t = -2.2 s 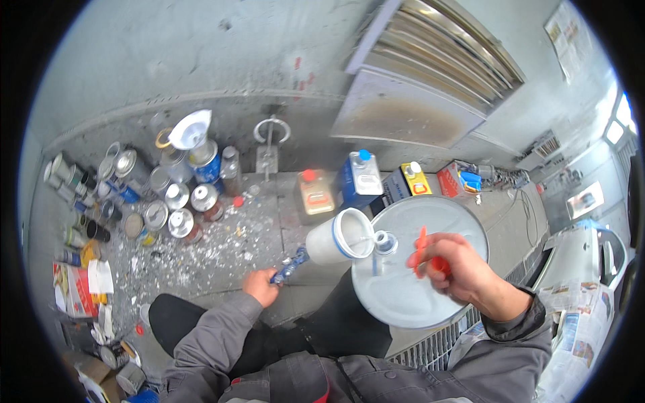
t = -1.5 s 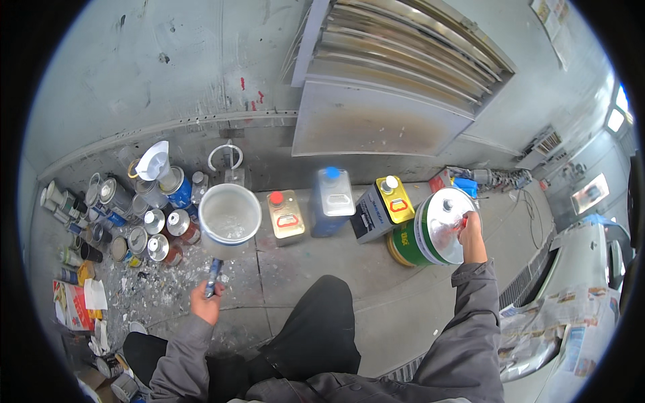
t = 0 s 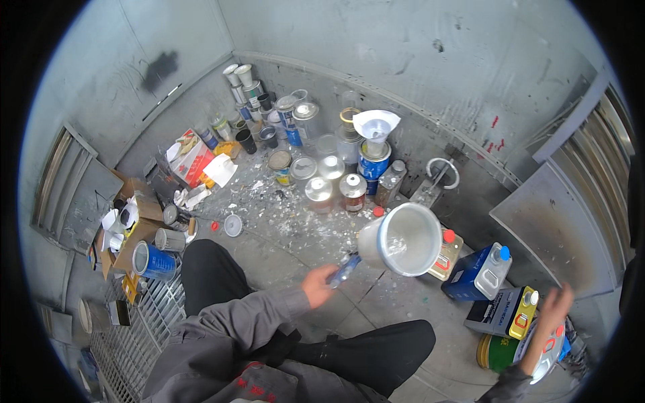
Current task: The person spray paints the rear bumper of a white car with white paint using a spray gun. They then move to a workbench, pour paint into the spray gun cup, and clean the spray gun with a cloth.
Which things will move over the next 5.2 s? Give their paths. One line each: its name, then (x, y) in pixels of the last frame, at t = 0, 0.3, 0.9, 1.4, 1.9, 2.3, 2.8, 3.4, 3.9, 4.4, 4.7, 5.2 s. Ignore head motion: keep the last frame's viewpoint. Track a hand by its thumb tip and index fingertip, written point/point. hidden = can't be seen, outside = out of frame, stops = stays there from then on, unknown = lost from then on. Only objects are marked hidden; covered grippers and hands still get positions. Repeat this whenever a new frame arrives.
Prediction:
blue spray gun with white cup: (363, 255) (362, 237) (300, 189) (236, 185) (183, 207) (188, 211) (259, 150) (251, 164) (228, 171) (182, 202) (166, 234) (166, 267)
translucent plastic cup lid: (233, 225) (233, 225) (235, 225) (172, 169) (140, 187) (148, 187) (247, 110) (239, 123) (215, 134) (168, 169) (144, 207) (136, 257)
crumpled white cloth: (198, 196) (198, 196) (198, 196) (198, 196) (198, 196) (198, 196) (200, 194) (192, 193) (198, 196) (143, 223) (134, 271) (146, 307)
left hand: (339, 282)/(342, 277) (335, 279)/(342, 267) (243, 238)/(242, 216) (179, 180)/(178, 162) (145, 195)/(143, 175) (141, 215)/(157, 179) (198, 206)/(197, 200) (187, 185)/(192, 184) (193, 192)/(197, 193) (139, 224)/(142, 229) (125, 271)/(132, 274) (144, 313)/(147, 317)
right hand: (549, 295)/(558, 286) (324, 278)/(352, 246) (283, 216)/(298, 206) (238, 203)/(243, 188) (203, 216)/(200, 202) (205, 217)/(196, 203) (258, 171)/(262, 167) (246, 181)/(254, 174) (231, 188)/(236, 185) (189, 215)/(191, 220) (177, 249)/(181, 251) (180, 273)/(178, 266)

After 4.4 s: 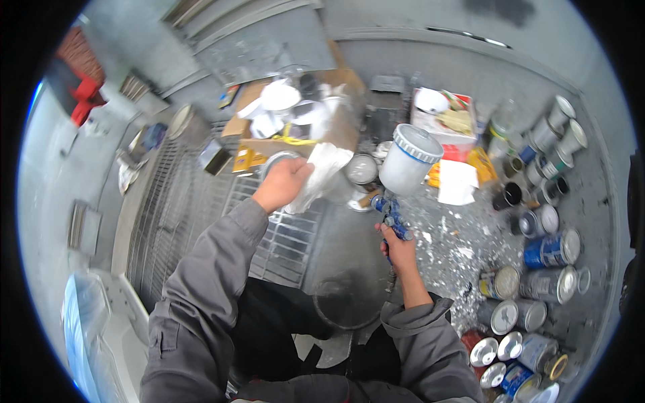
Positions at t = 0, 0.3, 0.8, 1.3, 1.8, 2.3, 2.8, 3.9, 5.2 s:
blue spray gun with white cup: (393, 195) (335, 198) (300, 218) (298, 214) (293, 215) (291, 217) (290, 222) (410, 196) (485, 253)
translucent plastic cup lid: (418, 142) (341, 142) (277, 174) (276, 172) (271, 176) (268, 179) (268, 186) (448, 146) (529, 216)
crumpled white cloth: (319, 174) (252, 221) (234, 266) (209, 270) (200, 278) (209, 285) (223, 280) (376, 257) (441, 277)
flat white wipe sheet: (457, 182) (457, 182) (457, 182) (457, 182) (457, 182) (457, 182) (457, 182) (457, 182) (461, 207)
left hand: (311, 170)/(311, 176) (239, 210)/(247, 214) (224, 267)/(226, 267) (198, 271)/(201, 273) (190, 280)/(193, 284) (197, 280)/(200, 283) (212, 279)/(213, 272) (374, 246)/(377, 244) (440, 187)/(448, 179)
right hand: (383, 224)/(379, 226) (332, 232)/(332, 232) (308, 244)/(314, 230) (305, 244)/(311, 240) (303, 244)/(309, 239) (302, 244)/(308, 239) (301, 248)/(308, 243) (403, 230)/(391, 230) (442, 280)/(445, 281)

